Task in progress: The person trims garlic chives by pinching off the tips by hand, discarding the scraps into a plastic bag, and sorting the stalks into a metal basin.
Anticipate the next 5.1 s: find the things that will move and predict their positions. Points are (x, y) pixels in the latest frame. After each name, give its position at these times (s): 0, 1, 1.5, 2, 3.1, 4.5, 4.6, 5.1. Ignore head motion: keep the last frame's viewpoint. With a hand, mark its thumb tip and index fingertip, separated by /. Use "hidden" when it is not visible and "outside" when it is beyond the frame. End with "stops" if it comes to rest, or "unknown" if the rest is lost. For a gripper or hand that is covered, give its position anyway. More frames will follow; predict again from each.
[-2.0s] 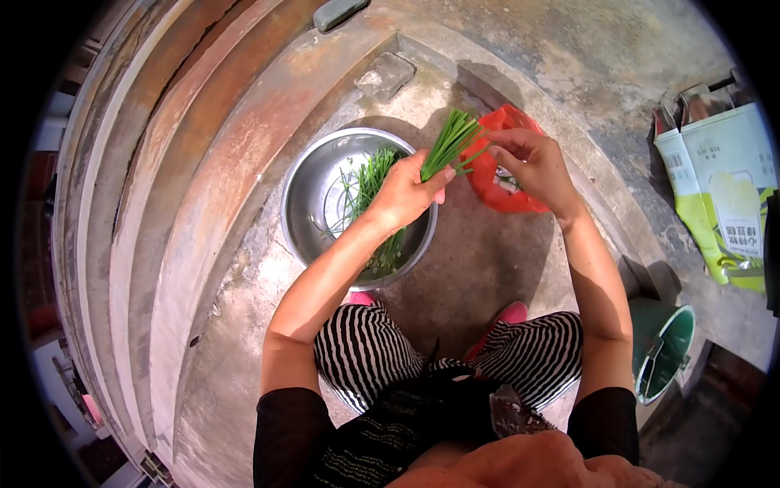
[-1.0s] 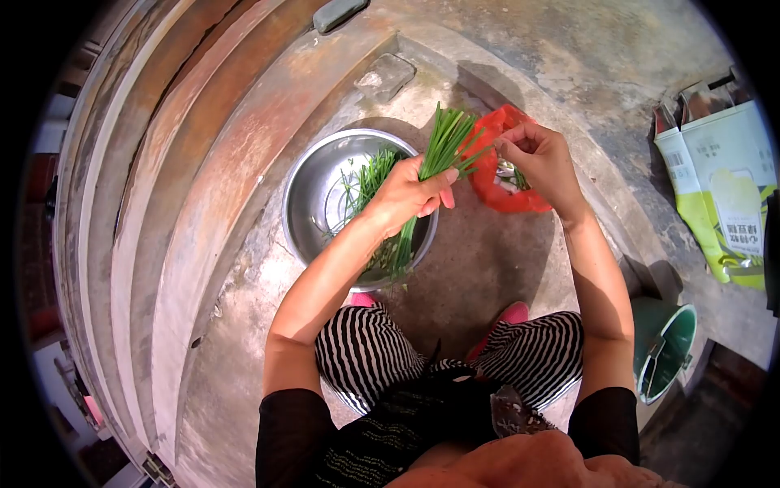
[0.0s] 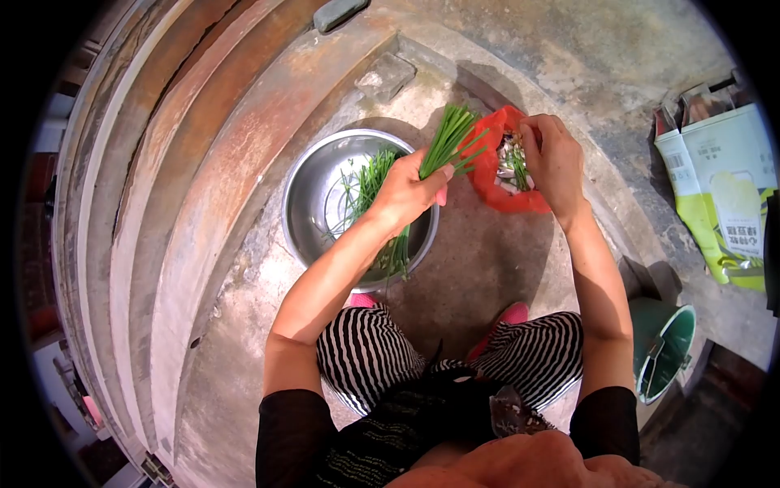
bunch of green garlic chives: (430, 163) (433, 170) (436, 177) (431, 171) (438, 176) (379, 166) (365, 172) (334, 184)
left hand: (452, 169)/(452, 176) (455, 173)/(455, 180) (462, 178)/(467, 183) (457, 168)/(459, 168) (466, 179)/(464, 187) (399, 161)/(408, 152) (385, 163)/(395, 156) (340, 172)/(345, 173)
right hand: (533, 131)/(534, 125) (526, 139)/(526, 134) (495, 145)/(491, 151) (505, 142)/(504, 141) (497, 147)/(497, 149) (389, 143)/(391, 167) (375, 147)/(376, 168) (356, 158)/(355, 167)

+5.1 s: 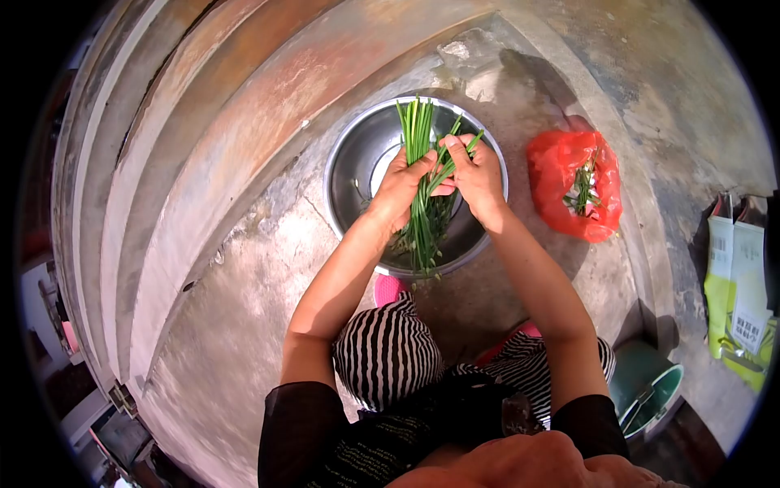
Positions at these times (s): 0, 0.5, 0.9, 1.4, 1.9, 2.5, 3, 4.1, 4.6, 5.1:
bunch of green garlic chives: (418, 159) (397, 161) (208, 139) (472, 140) (570, 184) (585, 207) (586, 211) (583, 222) (574, 205) (574, 204)
left hand: (430, 148)/(433, 150) (407, 150)/(408, 150) (220, 114)/(223, 121) (504, 143)/(501, 150) (598, 199)/(585, 200) (610, 222)/(600, 224) (609, 227)/(599, 231) (607, 240)/(595, 245) (598, 218)/(589, 217) (599, 214)/(590, 216)
right hand: (452, 138)/(444, 146) (442, 137)/(436, 148) (447, 145)/(452, 154) (551, 135)/(540, 140) (624, 213)/(622, 199) (631, 219)/(621, 212) (650, 211)/(651, 203) (634, 216)/(626, 214) (629, 219)/(629, 220) (621, 217)/(624, 205)

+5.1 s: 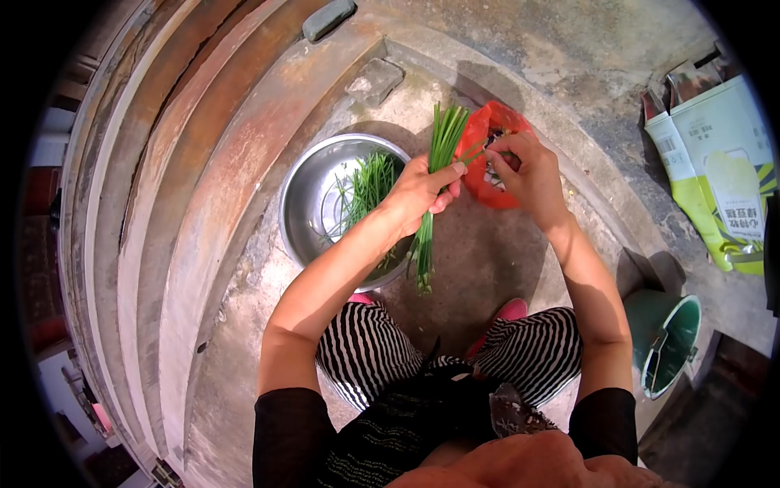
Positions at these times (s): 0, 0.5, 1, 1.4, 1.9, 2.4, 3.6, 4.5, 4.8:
bunch of green garlic chives: (436, 168) (439, 170) (439, 173) (445, 171) (447, 160) (443, 166) (443, 171) (386, 164) (399, 161)
left hand: (463, 166)/(462, 173) (465, 169)/(463, 176) (464, 176)/(461, 181) (471, 169)/(473, 176) (470, 154)/(467, 162) (464, 163)/(464, 169) (468, 168)/(464, 178) (403, 140)/(409, 145) (416, 139)/(424, 146)
right hand: (493, 159)/(494, 147) (479, 172)/(492, 172) (489, 177)/(490, 168) (484, 170)/(488, 166) (494, 138)/(510, 143) (480, 164)/(483, 153) (533, 132)/(541, 133) (464, 227)/(465, 224) (487, 199)/(485, 191)

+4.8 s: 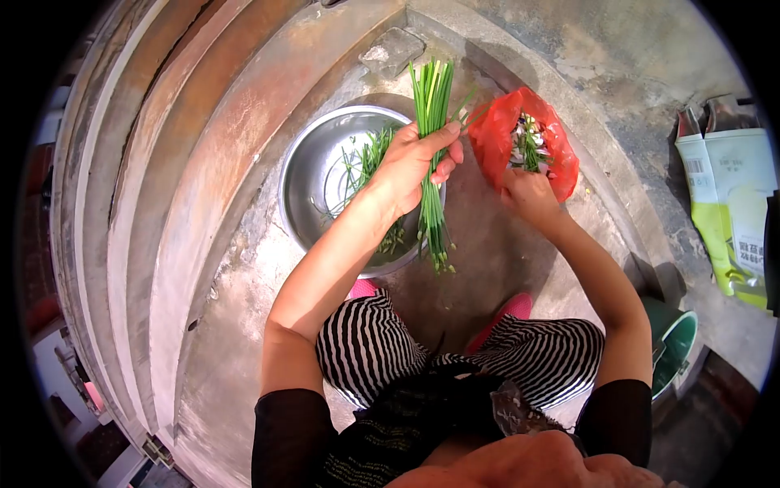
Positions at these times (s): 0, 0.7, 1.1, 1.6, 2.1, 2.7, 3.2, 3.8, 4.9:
bunch of green garlic chives: (430, 146) (428, 143) (298, 170) (309, 169) (407, 131) (471, 148) (479, 148) (477, 156) (479, 170)
left hand: (455, 123)/(460, 132) (461, 135)/(470, 140) (307, 149)/(321, 151) (313, 142)/(342, 149) (440, 128)/(442, 133) (506, 150)/(504, 158) (514, 142)/(513, 156) (504, 153)/(504, 169) (508, 164)/(501, 171)
right hand: (510, 192)/(508, 183) (459, 121)/(453, 125) (389, 147)/(392, 149) (386, 126)/(389, 129) (492, 114)/(493, 109) (526, 158)/(530, 147) (547, 138)/(557, 136) (548, 142)/(551, 139) (542, 156)/(541, 152)

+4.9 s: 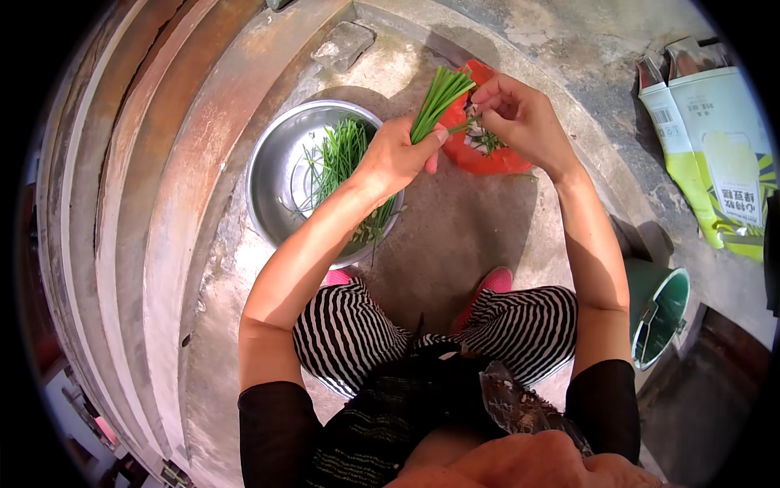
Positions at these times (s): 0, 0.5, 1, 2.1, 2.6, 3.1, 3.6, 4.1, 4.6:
bunch of green garlic chives: (418, 137) (420, 131) (399, 132) (404, 130) (383, 119) (396, 120) (405, 127) (400, 120) (399, 134)
left hand: (446, 126)/(443, 134) (445, 127)/(442, 134) (430, 123)/(430, 132) (428, 116)/(448, 142) (411, 107)/(415, 113) (423, 107)/(426, 112) (434, 123)/(435, 130) (426, 104)/(429, 109) (424, 117)/(429, 121)
right hand: (481, 112)/(481, 109) (509, 92)/(509, 87) (537, 168)/(539, 164) (471, 76)/(474, 85) (453, 83)/(461, 78) (446, 113)/(451, 106) (457, 123)/(458, 107) (448, 108)/(462, 115) (506, 77)/(513, 60)

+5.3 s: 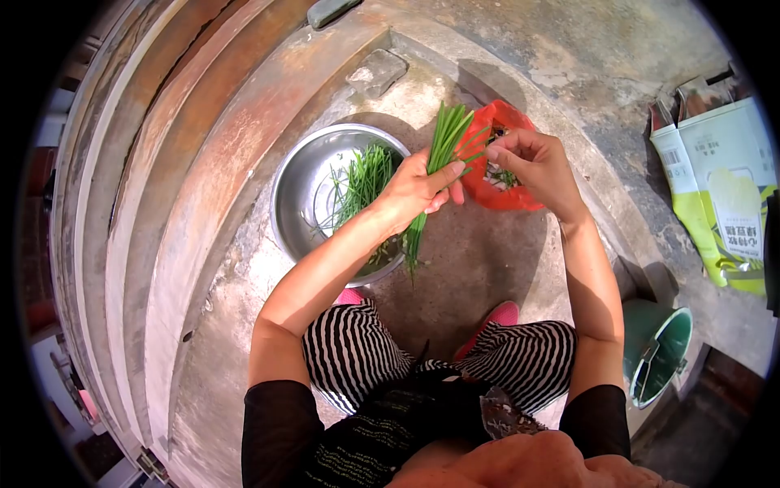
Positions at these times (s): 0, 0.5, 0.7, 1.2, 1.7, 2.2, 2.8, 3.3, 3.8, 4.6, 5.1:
bunch of green garlic chives: (435, 170) (439, 168) (439, 169) (440, 170) (432, 175) (432, 172) (438, 171) (438, 170) (436, 169) (380, 152) (339, 170)
left hand: (465, 166)/(465, 164) (465, 164)/(469, 162) (464, 164)/(466, 165) (465, 166)/(466, 171) (458, 163)/(464, 173) (460, 164)/(464, 174) (466, 169)/(467, 173) (465, 167)/(469, 171) (463, 165)/(465, 175) (404, 143)/(412, 154) (351, 157)/(360, 162)
right hand: (494, 151)/(494, 153) (493, 154)/(497, 154) (489, 162)/(490, 159) (489, 171)/(492, 165) (480, 166)/(482, 162) (484, 171)/(484, 160) (498, 144)/(494, 136) (500, 144)/(498, 132) (508, 145)/(506, 136) (460, 122)/(456, 122) (349, 169)/(350, 174)

